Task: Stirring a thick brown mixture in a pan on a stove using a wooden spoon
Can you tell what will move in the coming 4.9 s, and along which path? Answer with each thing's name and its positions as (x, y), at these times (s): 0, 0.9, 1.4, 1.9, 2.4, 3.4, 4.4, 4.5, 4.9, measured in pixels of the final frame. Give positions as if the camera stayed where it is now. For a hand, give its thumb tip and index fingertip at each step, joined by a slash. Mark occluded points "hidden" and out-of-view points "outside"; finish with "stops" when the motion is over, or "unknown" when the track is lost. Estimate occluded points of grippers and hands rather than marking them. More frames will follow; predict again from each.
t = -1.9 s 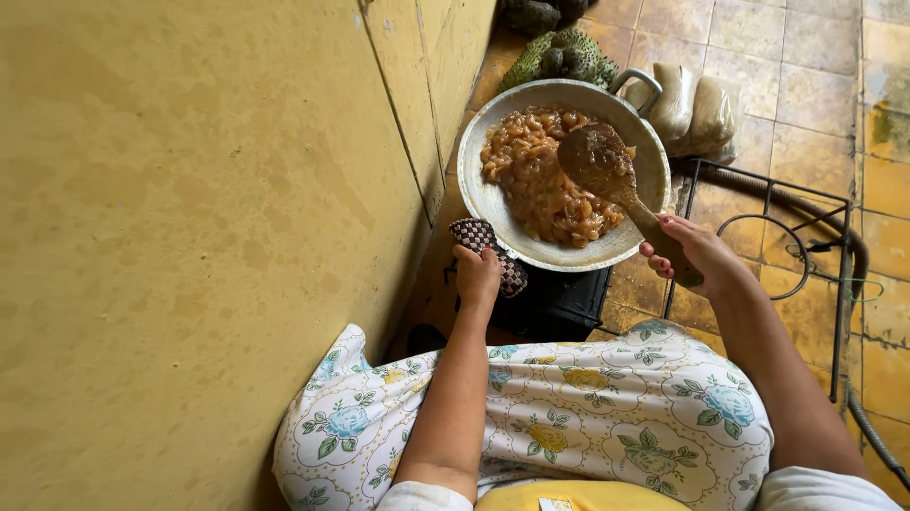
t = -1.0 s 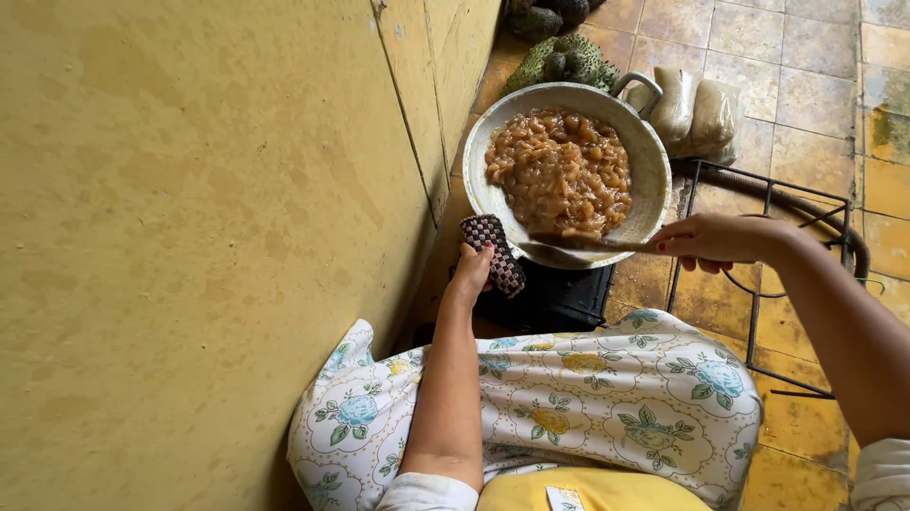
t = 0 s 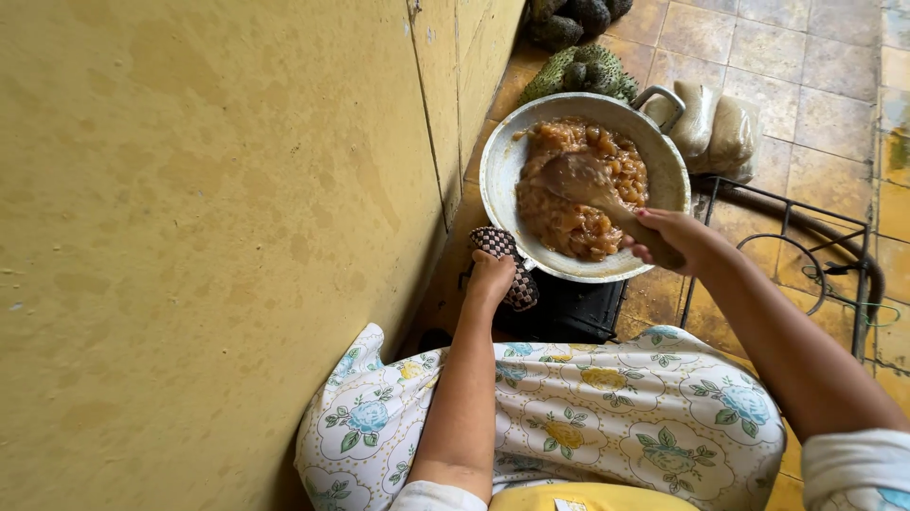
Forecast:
wooden spoon: (611, 206) (730, 215) (641, 139) (648, 176) (685, 192) (715, 184) (632, 197) (614, 201) (622, 218)
right hand: (641, 212)/(632, 214) (745, 229)/(748, 224) (672, 158)/(660, 141) (693, 179)/(680, 160) (695, 204)/(711, 211) (760, 197)/(767, 204) (679, 231)/(669, 205) (649, 237)/(645, 212) (659, 266)/(652, 234)

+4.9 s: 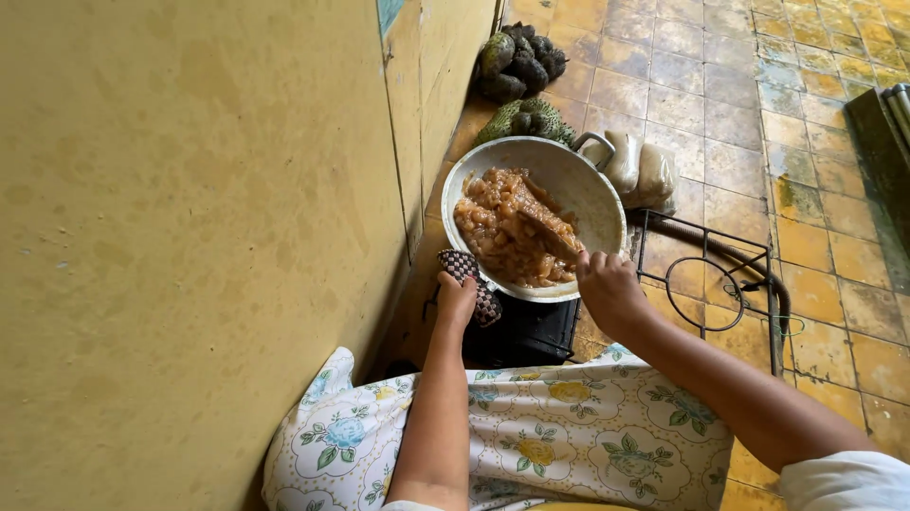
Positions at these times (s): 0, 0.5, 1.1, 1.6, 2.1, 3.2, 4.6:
wooden spoon: (563, 243) (557, 252) (563, 257) (563, 256) (562, 258) (640, 249) (597, 221)
right hand: (599, 284)/(590, 256) (585, 284)/(580, 272) (583, 288)/(578, 286) (582, 287)/(577, 285) (584, 287)/(575, 284) (666, 258)/(673, 263) (613, 230)/(602, 241)

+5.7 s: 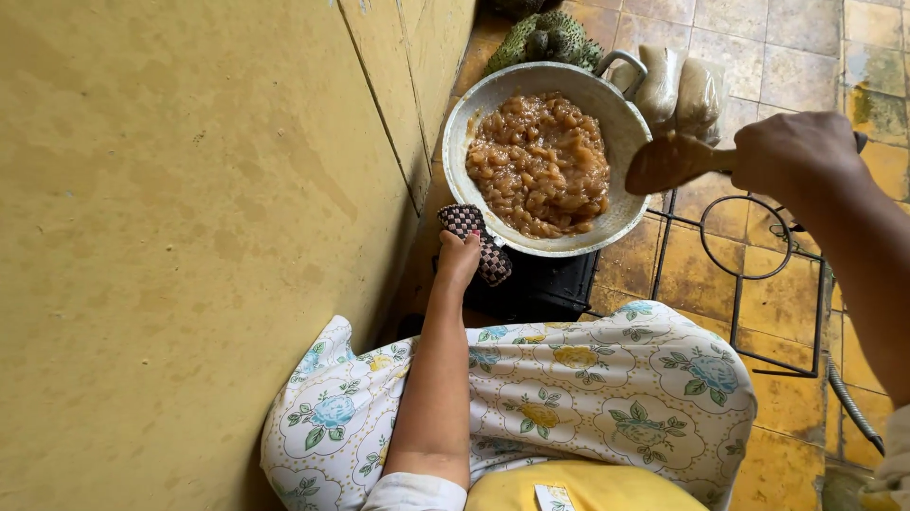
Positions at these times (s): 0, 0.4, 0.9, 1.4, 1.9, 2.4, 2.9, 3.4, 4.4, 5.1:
wooden spoon: (718, 159) (606, 224) (545, 172) (625, 146) (677, 170) (562, 218) (559, 163) (582, 178) (574, 117) (642, 165)
right hand: (754, 165)/(775, 184) (620, 242)/(624, 244) (549, 172)/(547, 185) (642, 163)/(629, 177) (703, 181)/(706, 182) (573, 236)/(579, 226) (565, 161)/(565, 183) (632, 195)/(623, 191) (595, 118)/(582, 111) (646, 172)/(650, 168)

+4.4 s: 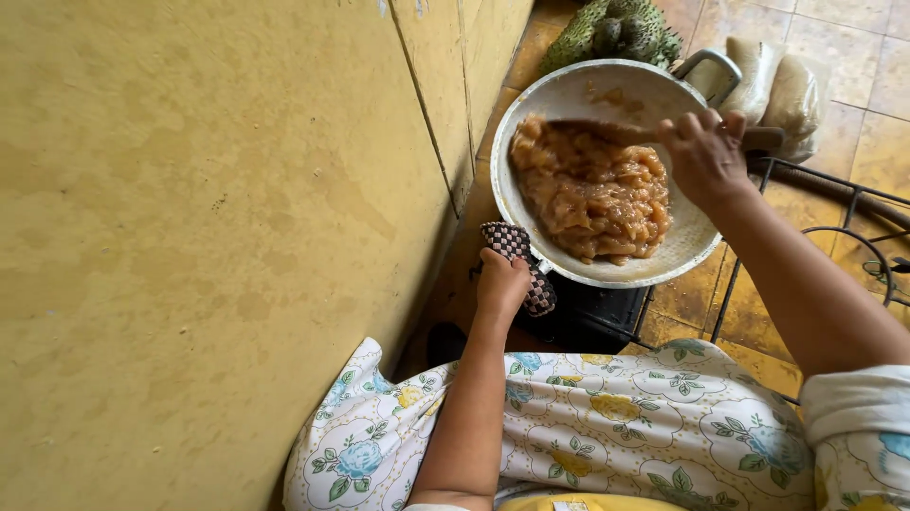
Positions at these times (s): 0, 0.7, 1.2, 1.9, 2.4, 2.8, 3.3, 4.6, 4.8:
wooden spoon: (651, 135) (722, 193) (698, 191) (673, 184) (733, 196) (769, 211) (628, 230) (702, 189) (713, 175)
right hand: (676, 139)/(661, 128) (726, 203)/(731, 197) (729, 195)/(727, 177) (673, 204)/(685, 190) (749, 194)/(766, 194) (787, 216)/(816, 234) (629, 253)/(644, 255) (721, 212)/(726, 206) (746, 199)/(736, 186)

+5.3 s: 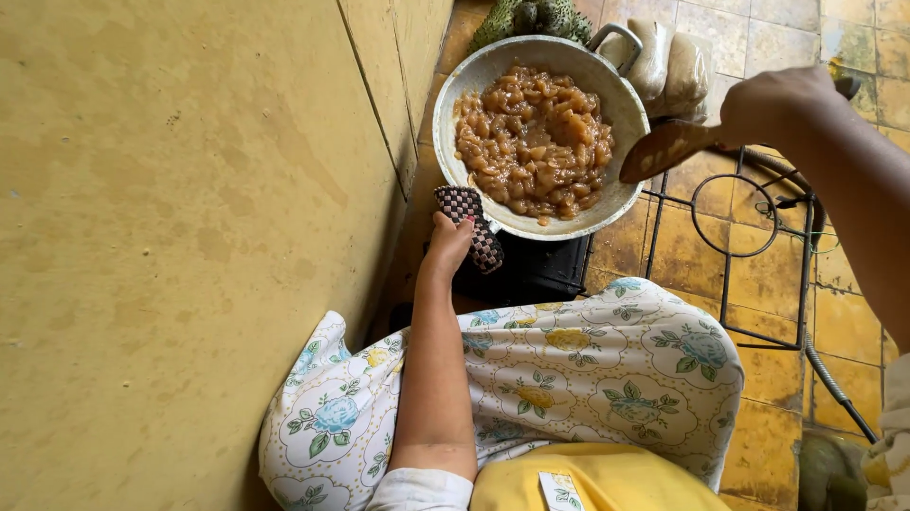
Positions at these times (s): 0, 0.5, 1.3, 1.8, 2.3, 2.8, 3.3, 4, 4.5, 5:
wooden spoon: (714, 135) (579, 213) (602, 164) (581, 222) (534, 133) (550, 195) (529, 115) (684, 158) (608, 79) (663, 96)
checkered pot holder: (471, 224) (469, 232) (466, 232) (464, 236) (467, 240) (468, 240) (464, 243) (469, 229) stops
left hand: (466, 220)/(452, 225) (467, 227)/(459, 227) (461, 229)/(446, 227) (461, 230)/(452, 230) (465, 236)/(456, 234) (468, 236)/(452, 230) (467, 247)/(456, 232) (468, 228)/(457, 234) (460, 233)/(453, 235) (459, 232)/(453, 235)
right hand: (735, 141)/(761, 149) (594, 225)/(588, 219) (617, 178)/(611, 182) (598, 230)/(598, 230) (553, 137)/(550, 160) (562, 202)/(570, 218) (529, 128)/(531, 133) (703, 165)/(699, 162) (624, 93)/(615, 76) (680, 95)/(662, 80)

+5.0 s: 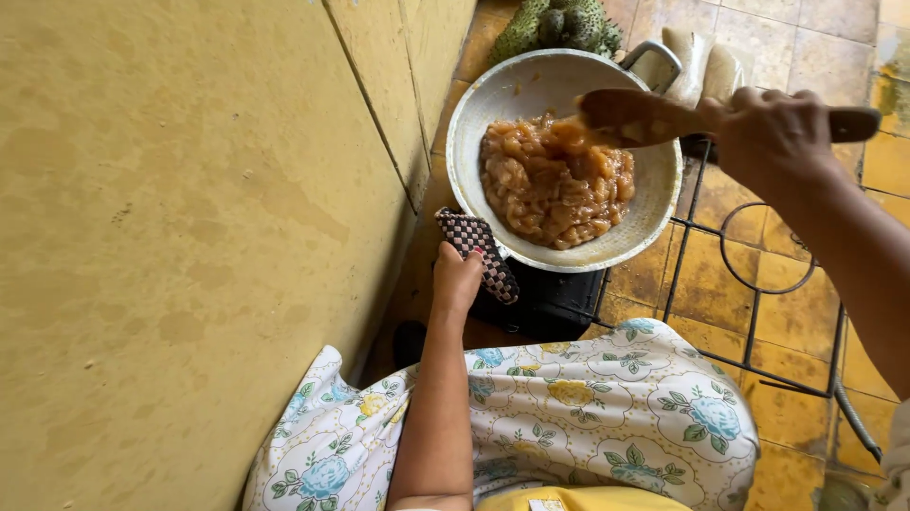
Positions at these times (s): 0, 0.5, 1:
wooden spoon: (704, 121) (615, 152) (666, 184)
right hand: (723, 122)/(704, 103) (633, 156)/(625, 140) (682, 195)/(680, 181)

